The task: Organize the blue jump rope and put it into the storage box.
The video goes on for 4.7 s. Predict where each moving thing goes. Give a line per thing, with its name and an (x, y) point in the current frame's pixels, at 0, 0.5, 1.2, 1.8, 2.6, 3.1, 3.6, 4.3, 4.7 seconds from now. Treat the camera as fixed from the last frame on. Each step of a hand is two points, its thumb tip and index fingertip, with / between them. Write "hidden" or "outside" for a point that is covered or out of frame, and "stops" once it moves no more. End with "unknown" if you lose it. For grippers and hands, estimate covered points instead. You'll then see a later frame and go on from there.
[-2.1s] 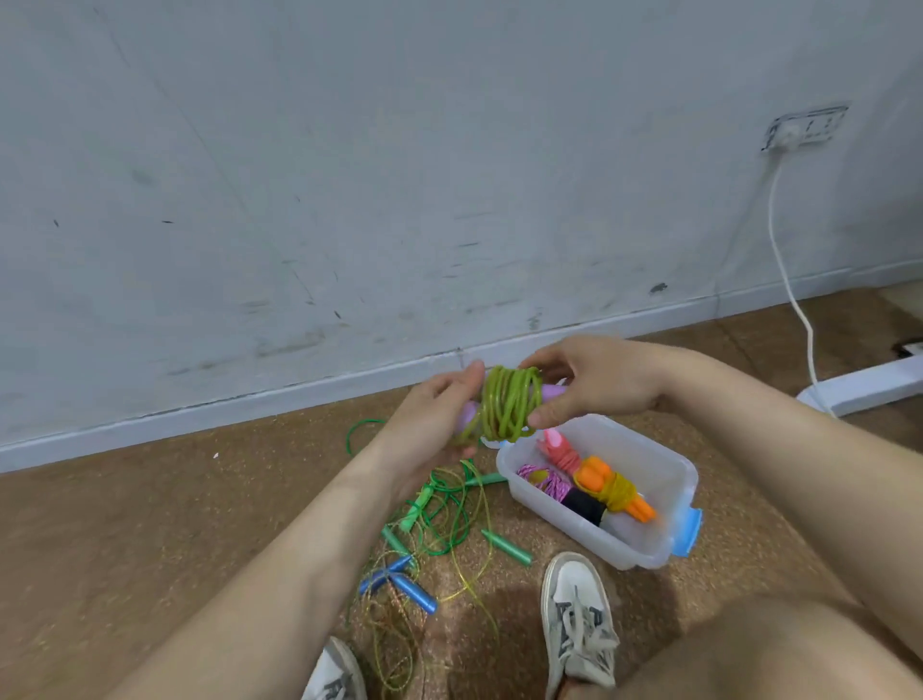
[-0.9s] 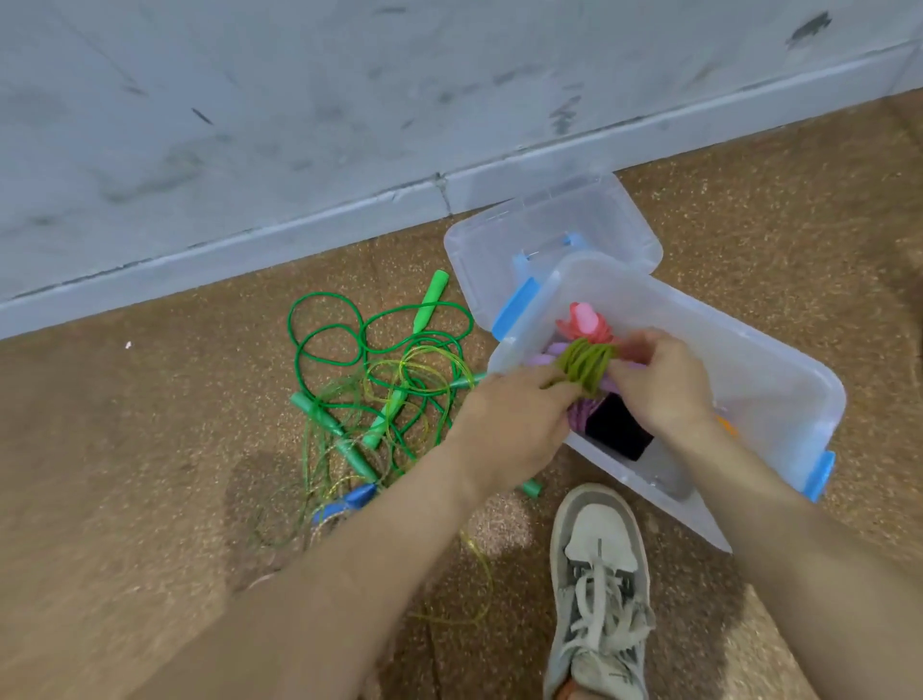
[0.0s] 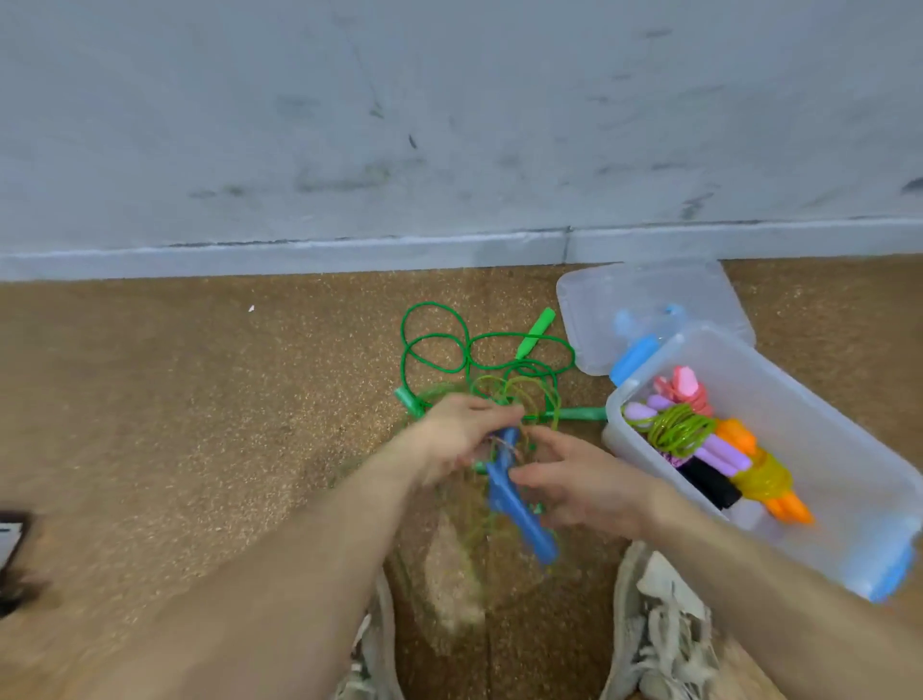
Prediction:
jump rope with blue handles: (508, 483) (380, 164) hidden hidden hidden (83, 27) (95, 149) hidden hidden
yellow jump rope with green handles: (508, 404) (508, 404) (473, 409) (490, 445) (478, 425) (479, 389) (459, 404) (469, 442) (444, 441)
left hand: (532, 415)/(519, 434) (408, 34)/(431, 57) unknown
right hand: (506, 480)/(491, 445) (501, 104)/(525, 120) (540, 176)/(512, 121) (353, 59)/(353, 106) unknown

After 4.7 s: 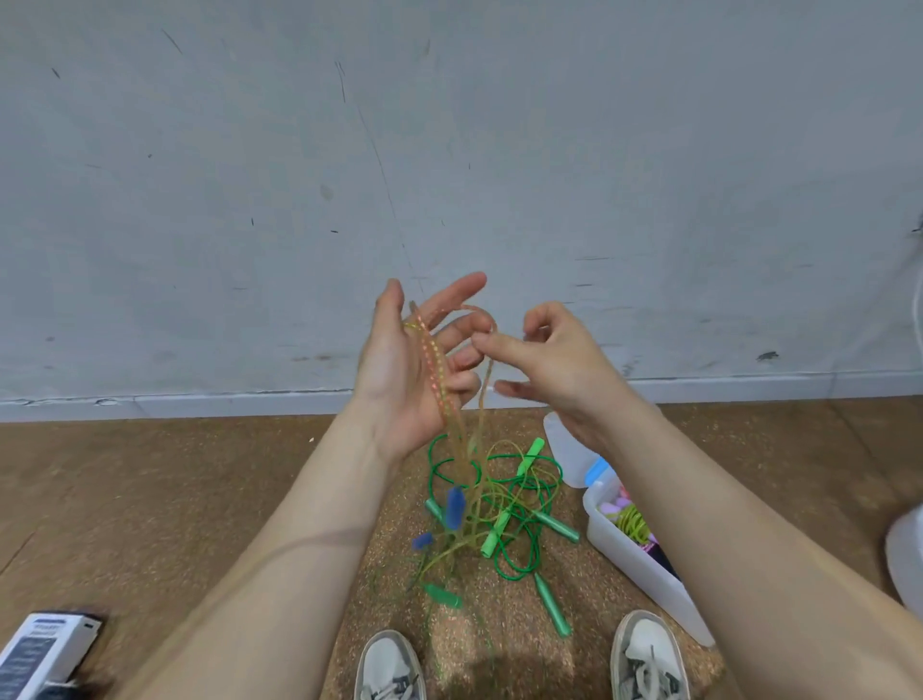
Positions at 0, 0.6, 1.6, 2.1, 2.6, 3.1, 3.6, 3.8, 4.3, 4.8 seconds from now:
jump rope with blue handles: (454, 404) (472, 441) (490, 431) (445, 398) (468, 374) (494, 374) (541, 369) (543, 376) (489, 397) (488, 380)
yellow jump rope with green handles: (469, 534) (478, 513) (491, 515) (482, 520) (474, 520) (473, 533) (492, 525) (487, 521) (482, 532) (490, 535)
left hand: (405, 276)/(490, 286) (500, 348)/(511, 383) (366, 332)/(380, 340) (409, 270)/(440, 276) (375, 337)/(371, 347) (474, 387)/(497, 386) (446, 426)/(421, 444) (366, 428)/(365, 448) (440, 335)/(466, 348) (276, 345)/(293, 341)
right hand: (472, 334)/(518, 329) (470, 367)/(494, 364) (598, 314)/(597, 324) (478, 440)/(468, 389) (519, 305)/(522, 329) (540, 272)/(542, 307) (644, 241)/(635, 268) (655, 239)/(645, 263) (500, 329)/(481, 313) (522, 317)/(507, 327)

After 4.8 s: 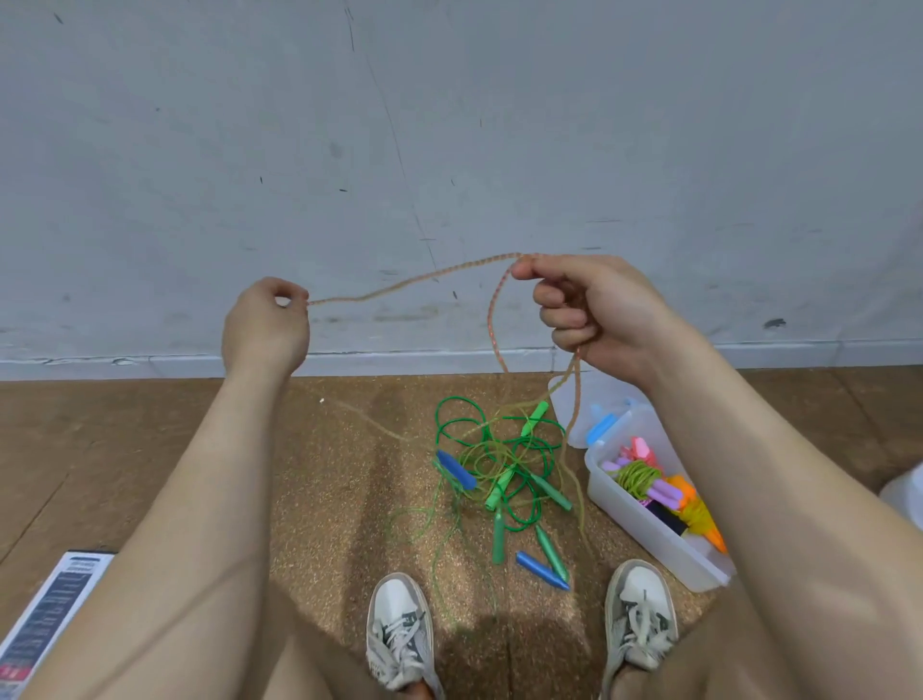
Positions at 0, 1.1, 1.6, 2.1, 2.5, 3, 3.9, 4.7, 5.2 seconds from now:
jump rope with blue handles: (498, 332) (510, 396) (460, 368) (423, 396) (491, 396) (505, 409) (375, 330) (444, 351) (464, 367)
yellow jump rope with green handles: (498, 476) (494, 480) (479, 460) (477, 442) (470, 413) (474, 455) (502, 476) (484, 481) (484, 481)
left hand: (292, 297)/(308, 294) (457, 477)/(456, 486) (425, 284)/(437, 267) (228, 228)/(233, 207) (347, 245)/(360, 265) (492, 315)/(510, 360) (298, 208)/(341, 198) (362, 318)/(380, 331) (467, 306)/(487, 306)
right hand: (533, 268)/(518, 278) (577, 247)/(557, 245) (500, 279)/(458, 350) (477, 422)/(486, 437) (479, 325)/(481, 345) (463, 355)/(464, 361) (555, 406)/(549, 414) (470, 321)/(472, 341) (417, 235)/(421, 264)

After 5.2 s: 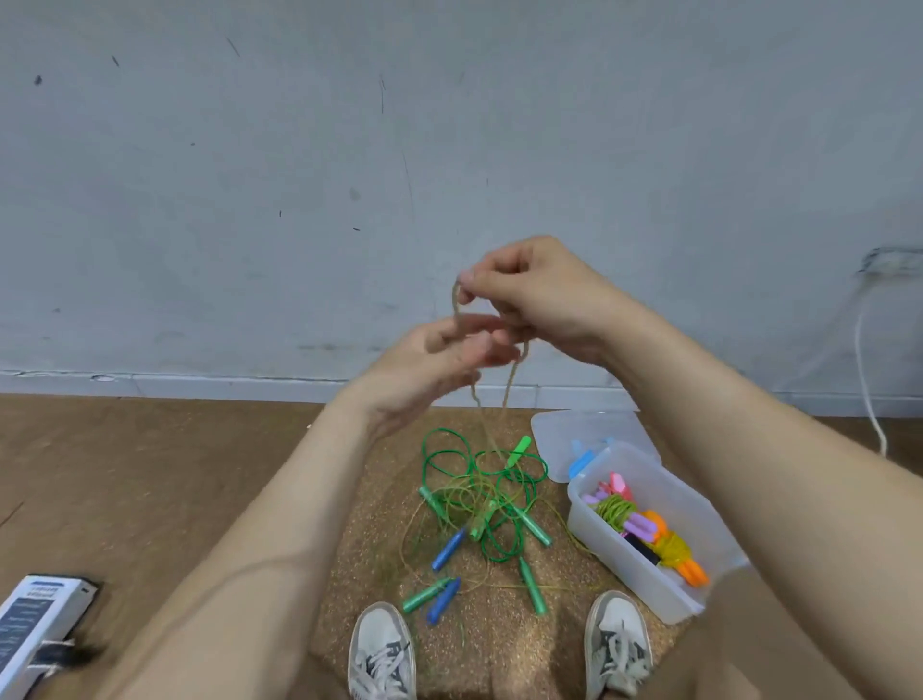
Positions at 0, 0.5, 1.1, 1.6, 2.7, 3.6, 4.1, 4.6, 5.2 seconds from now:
jump rope with blue handles: (490, 390) (474, 396) (493, 320) (431, 359) (495, 371) (484, 366) (503, 395) (529, 354) (505, 371)
left hand: (496, 339)/(509, 339) (452, 295)/(453, 348) (424, 116)/(446, 145) (340, 217)/(352, 226) (491, 355)/(487, 342) (470, 356)/(463, 356) (453, 365)/(478, 351) (497, 378)/(484, 379) (471, 381)/(463, 384)
right hand: (460, 278)/(461, 302) (571, 197)/(540, 253) (455, 394)/(457, 394) (501, 437)/(506, 476) (488, 319)/(476, 352) (492, 313)/(488, 364) (488, 333)/(492, 382) (539, 316)/(526, 356) (552, 302)/(537, 338)

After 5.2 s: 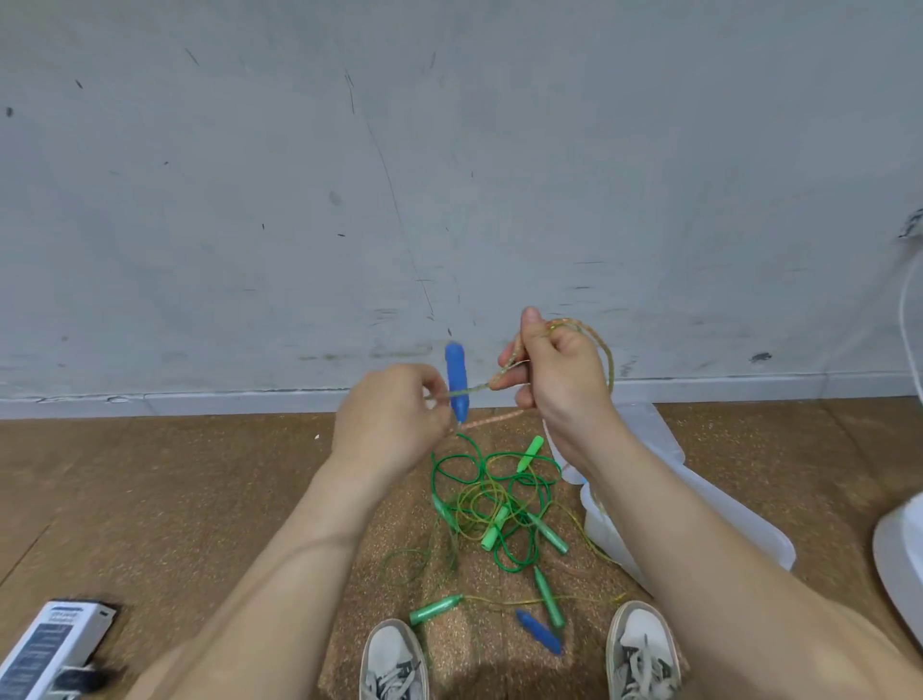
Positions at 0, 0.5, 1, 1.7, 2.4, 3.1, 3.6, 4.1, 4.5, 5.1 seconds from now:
jump rope with blue handles: (483, 387) (477, 389) (528, 420) (435, 428) (438, 424) (486, 478) (454, 425) (461, 419) (467, 422) (471, 423)
left hand: (449, 399)/(441, 403) (421, 354)/(391, 388) (495, 494)/(517, 434) (443, 351)/(437, 393) (260, 355)/(274, 352) (513, 422)/(525, 453) (433, 366)/(450, 366) (450, 351)/(457, 370) (472, 385)/(464, 393) (472, 379)/(463, 397)
right hand: (530, 307)/(515, 349) (535, 298)/(511, 347) (546, 283)/(544, 319) (533, 343)/(504, 422) (519, 491)/(542, 512) (496, 373)/(486, 370) (442, 420)/(430, 443) (459, 439)/(431, 430) (441, 461)/(440, 459) (438, 452)/(448, 450)

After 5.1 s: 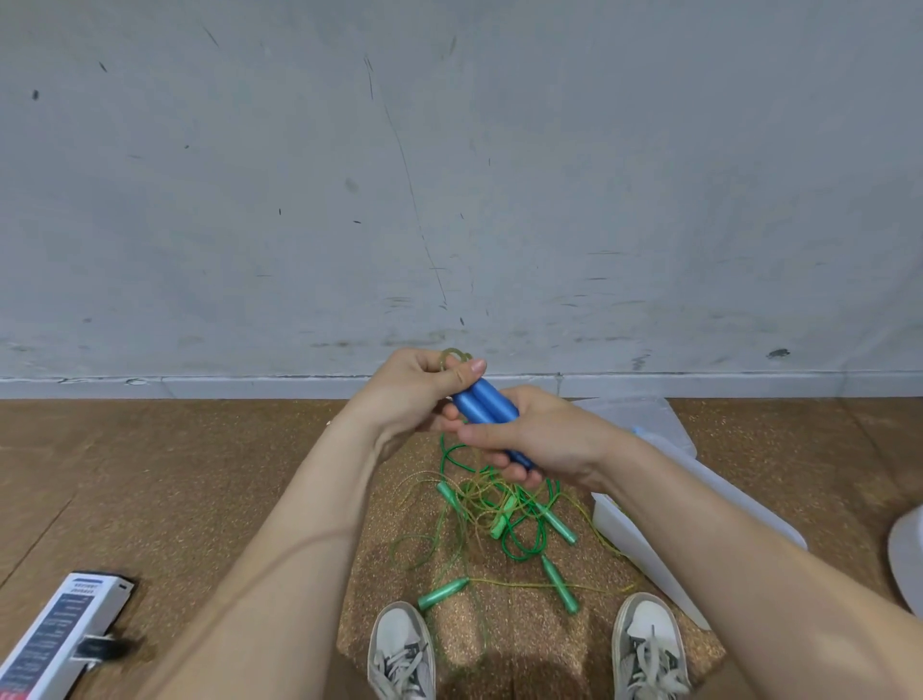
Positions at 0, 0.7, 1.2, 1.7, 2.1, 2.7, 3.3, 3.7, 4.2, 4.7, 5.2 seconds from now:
jump rope with blue handles: (486, 407) (512, 348) (512, 390) (504, 452) (530, 388) (554, 393) (520, 460) (523, 402) (567, 341) (521, 426) (509, 410)
left hand: (487, 363)/(478, 381) (484, 329)/(486, 359) (484, 409)/(487, 413) (521, 451)/(510, 421) (543, 367)/(524, 405) (537, 407)/(537, 407) (534, 416)/(522, 444) (538, 362)/(518, 413) (545, 395)/(531, 414) (517, 396)/(513, 388) (515, 366)/(512, 415)
right hand: (453, 434)/(463, 432) (478, 368)/(501, 361) (492, 422)/(518, 409) (482, 468)/(521, 470) (513, 406)/(539, 435) (540, 410)/(584, 423) (528, 499)/(552, 483) (541, 448)/(536, 453) (566, 369)/(596, 378) (546, 442)/(555, 434) (527, 442)/(543, 446)

